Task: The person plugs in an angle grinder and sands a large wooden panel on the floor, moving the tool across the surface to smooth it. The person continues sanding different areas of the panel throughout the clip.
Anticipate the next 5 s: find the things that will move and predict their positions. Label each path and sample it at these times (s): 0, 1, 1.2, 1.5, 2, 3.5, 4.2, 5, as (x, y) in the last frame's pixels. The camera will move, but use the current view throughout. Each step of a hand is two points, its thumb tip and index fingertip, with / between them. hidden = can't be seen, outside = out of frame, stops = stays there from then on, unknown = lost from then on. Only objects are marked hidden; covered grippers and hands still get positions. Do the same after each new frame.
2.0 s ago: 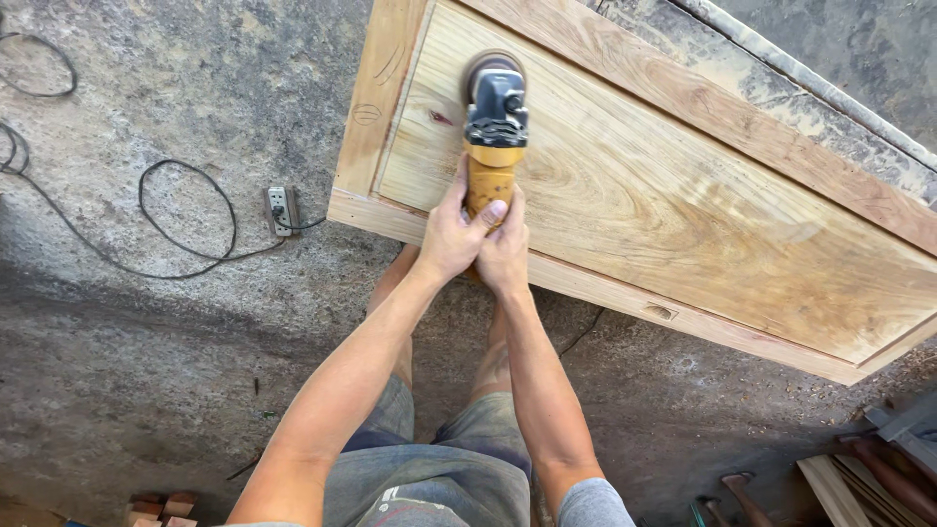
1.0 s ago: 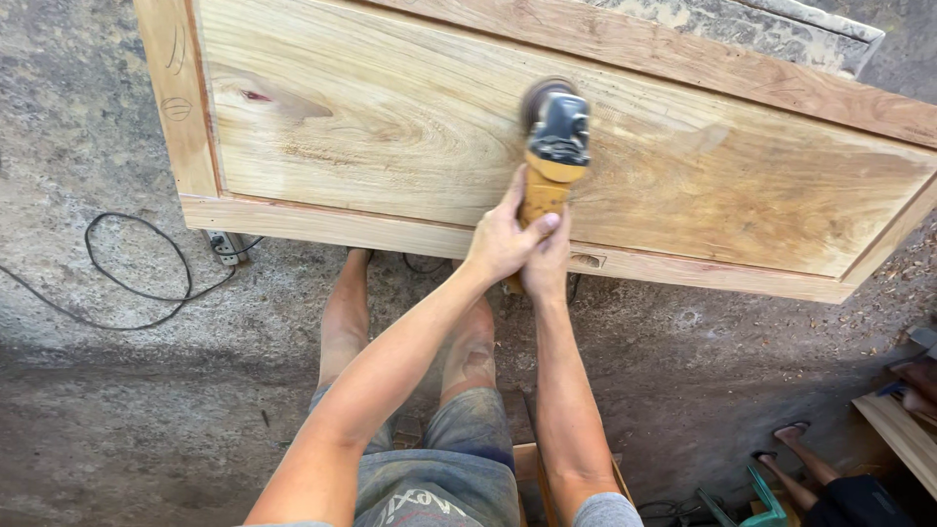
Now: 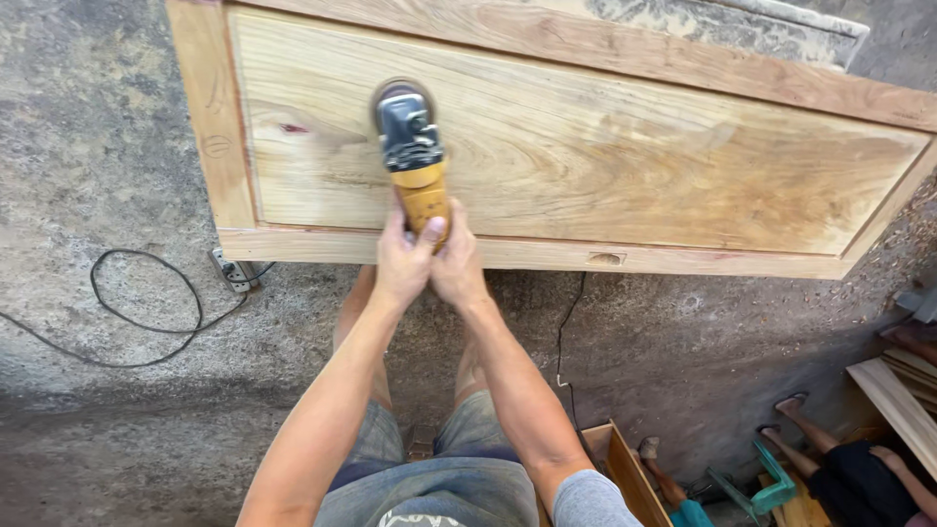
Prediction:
yellow and black angle grinder: (416, 167) (616, 194) (639, 196) (527, 185) (635, 204) (701, 233) (602, 182) (589, 184)
left hand: (443, 219)/(408, 179) (631, 242)/(581, 195) (643, 245)/(599, 193) (571, 236)/(533, 200) (641, 252)/(593, 202) (699, 276)/(667, 220) (636, 233)/(583, 196) (606, 231)/(554, 182)
right hand: (415, 229)/(439, 194) (589, 243)/(610, 221) (602, 242)/(622, 223) (531, 242)/(553, 211) (597, 249)/(620, 230) (661, 267)/(678, 251) (588, 236)/(606, 209) (564, 236)/(585, 210)

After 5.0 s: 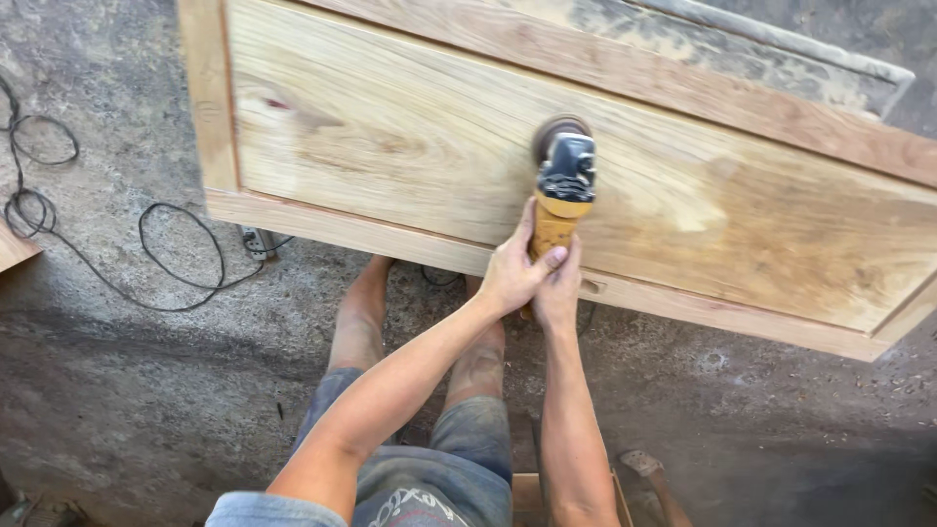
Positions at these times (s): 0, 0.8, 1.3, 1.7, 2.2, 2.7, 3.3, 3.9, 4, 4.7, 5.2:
yellow and black angle grinder: (562, 201) (375, 141) (539, 184) (625, 205) (611, 207) (579, 201) (588, 192) (558, 168) (591, 180) (564, 205) (347, 172)
left hand: (565, 250)/(527, 194) (394, 190)/(381, 154) (544, 232)/(508, 185) (627, 251)/(590, 195) (628, 257)/(585, 206) (612, 255)/(577, 212) (598, 245)/(556, 195) (575, 221)/(532, 173) (603, 232)/(558, 181) (564, 253)/(529, 198) (358, 224)/(329, 183)
right hand: (532, 251)/(561, 228) (371, 203)/(408, 168) (511, 234)/(545, 209) (591, 247)/(615, 231) (582, 256)/(611, 235) (569, 254)/(599, 228) (556, 245)/(588, 222) (535, 221)/(568, 198) (561, 231)/(596, 209) (538, 250)/(560, 227) (350, 230)/(374, 201)

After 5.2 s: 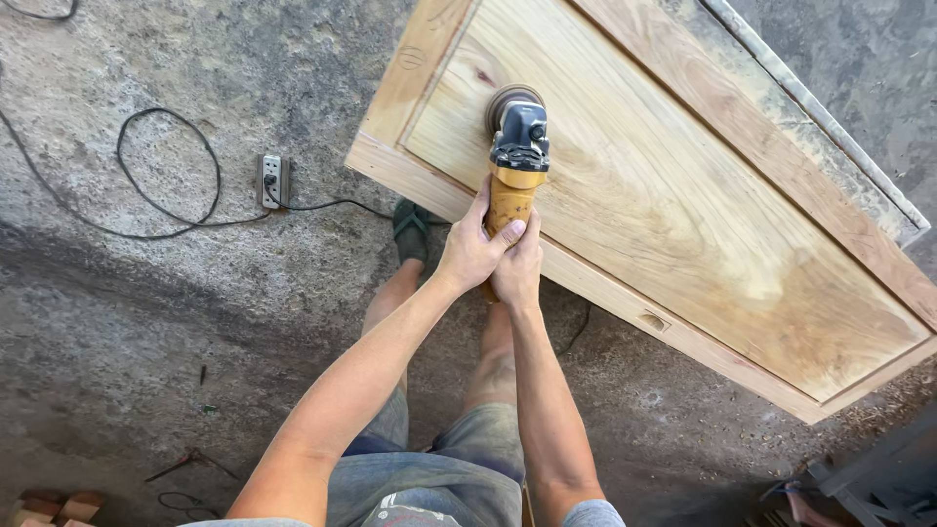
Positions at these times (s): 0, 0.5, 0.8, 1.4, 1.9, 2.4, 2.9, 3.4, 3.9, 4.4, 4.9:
yellow and black angle grinder: (517, 170) (480, 190) (456, 190) (477, 201) (609, 282) (566, 242) (463, 159) (480, 173) (527, 195) (509, 194) (629, 280)
left hand: (525, 226)/(490, 174) (487, 243)/(451, 197) (472, 242)/(443, 197) (492, 256)/(465, 208) (605, 328)/(582, 271) (565, 292)/(540, 236) (479, 220)/(443, 172) (494, 230)/(469, 189) (522, 247)/(496, 192) (519, 249)/(496, 207) (613, 321)/(602, 263)
right hand: (497, 226)/(520, 203) (458, 240)/(485, 216) (449, 247)/(478, 222) (461, 256)/(494, 231) (580, 316)/(594, 303) (536, 285)/(561, 264) (446, 228)/(479, 199) (464, 235)/(496, 211) (494, 243)/(519, 225) (490, 247)/(518, 225) (590, 305)/(603, 292)

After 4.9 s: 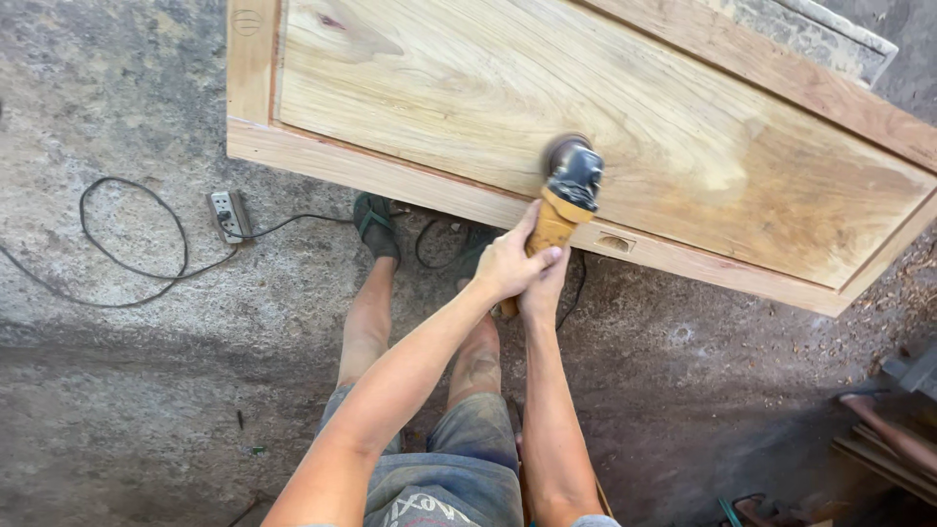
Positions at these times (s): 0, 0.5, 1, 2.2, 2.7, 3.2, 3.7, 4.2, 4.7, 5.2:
yellow and black angle grinder: (565, 205) (422, 126) (397, 124) (612, 202) (407, 90) (351, 66) (389, 86) (443, 120) (467, 129) (613, 183)
left hand: (555, 252)/(531, 195) (434, 182)/(393, 136) (412, 179)/(378, 133) (600, 246)/(577, 188) (426, 151)/(384, 106) (374, 125)/(337, 92) (398, 136)/(361, 100) (462, 173)/(425, 132) (490, 185)/(456, 138) (608, 228)/(576, 173)
right hand: (534, 244)/(548, 227) (410, 191)/(436, 165) (385, 188)/(412, 157) (572, 235)/(581, 225) (402, 164)/(429, 135) (354, 141)/(379, 114) (367, 149)/(396, 122) (432, 184)/(459, 157) (454, 197)/(484, 167) (574, 223)/(596, 208)

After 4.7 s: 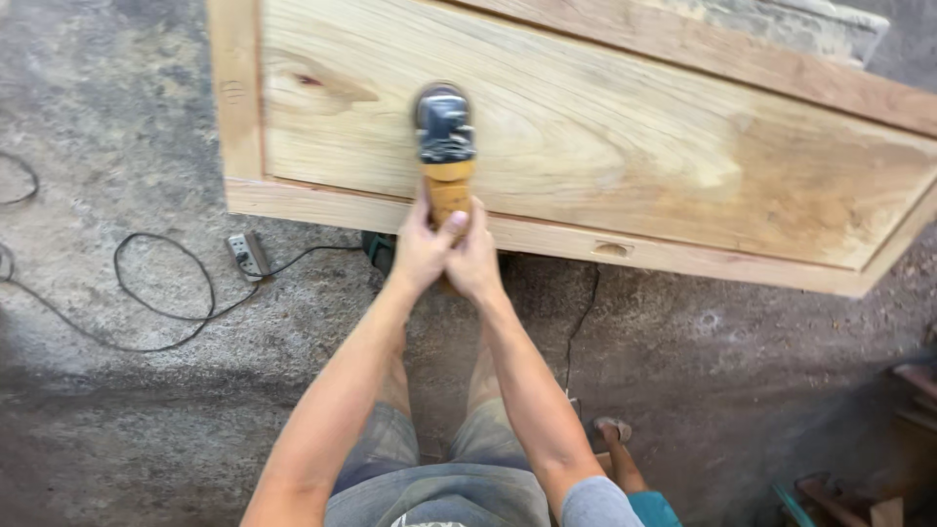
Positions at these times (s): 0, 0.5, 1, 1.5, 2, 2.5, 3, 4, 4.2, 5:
yellow and black angle grinder: (448, 162) (601, 196) (537, 163) (646, 212) (450, 186) (376, 176) (434, 195) (604, 225) (546, 212) (588, 210)
left hand: (474, 216)/(440, 171) (599, 242)/(564, 189) (565, 220)/(533, 186) (643, 260)/(610, 205) (471, 234)/(426, 198) (398, 221)/(361, 189) (451, 243)/(414, 206) (603, 271)/(568, 220) (579, 264)/(537, 220) (622, 260)/(584, 219)
right hand: (443, 228)/(471, 195) (565, 240)/(588, 221) (529, 227)/(549, 197) (615, 250)/(625, 235) (449, 244)/(468, 216) (376, 231)/(393, 200) (433, 250)/(451, 222) (578, 266)/(595, 245) (544, 266)/(566, 236) (587, 260)/(604, 234)

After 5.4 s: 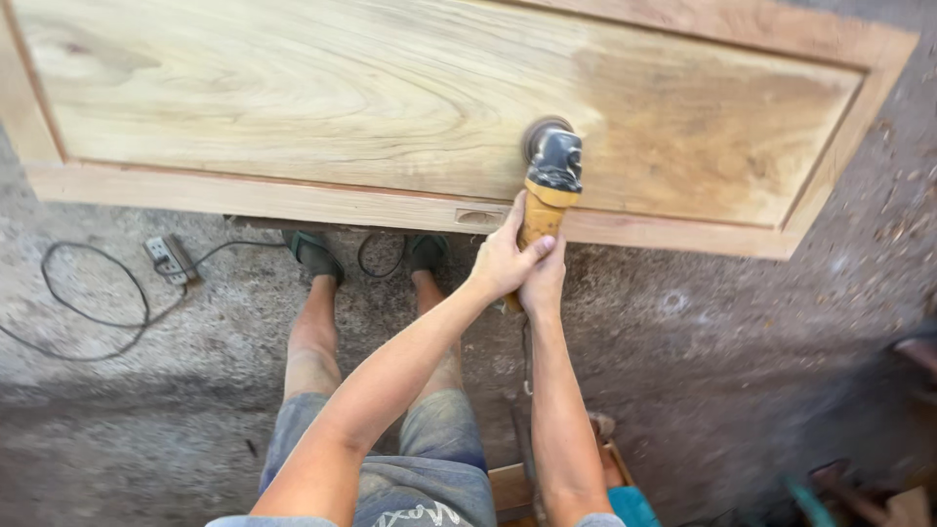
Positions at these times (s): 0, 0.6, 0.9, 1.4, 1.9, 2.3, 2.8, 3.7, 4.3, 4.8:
yellow and black angle grinder: (550, 190) (286, 151) (179, 141) (174, 159) (224, 163) (171, 169) (329, 194) (426, 185) (280, 155) (164, 145)
left hand: (547, 239)/(512, 185) (311, 194)/(271, 171) (208, 182)/(176, 166) (194, 194)/(176, 181) (242, 202)/(217, 183) (197, 208)/(179, 190) (345, 232)/(310, 205) (439, 229)/(404, 191) (312, 191)/(271, 176) (190, 176)/(171, 171)
right hand: (522, 236)/(538, 225) (306, 212)/(322, 179) (213, 210)/(229, 175) (205, 224)/(217, 179) (246, 231)/(265, 188) (201, 233)/(213, 186) (338, 248)/(358, 214) (422, 237)/(440, 205) (312, 220)/(324, 183) (221, 206)/(220, 166)

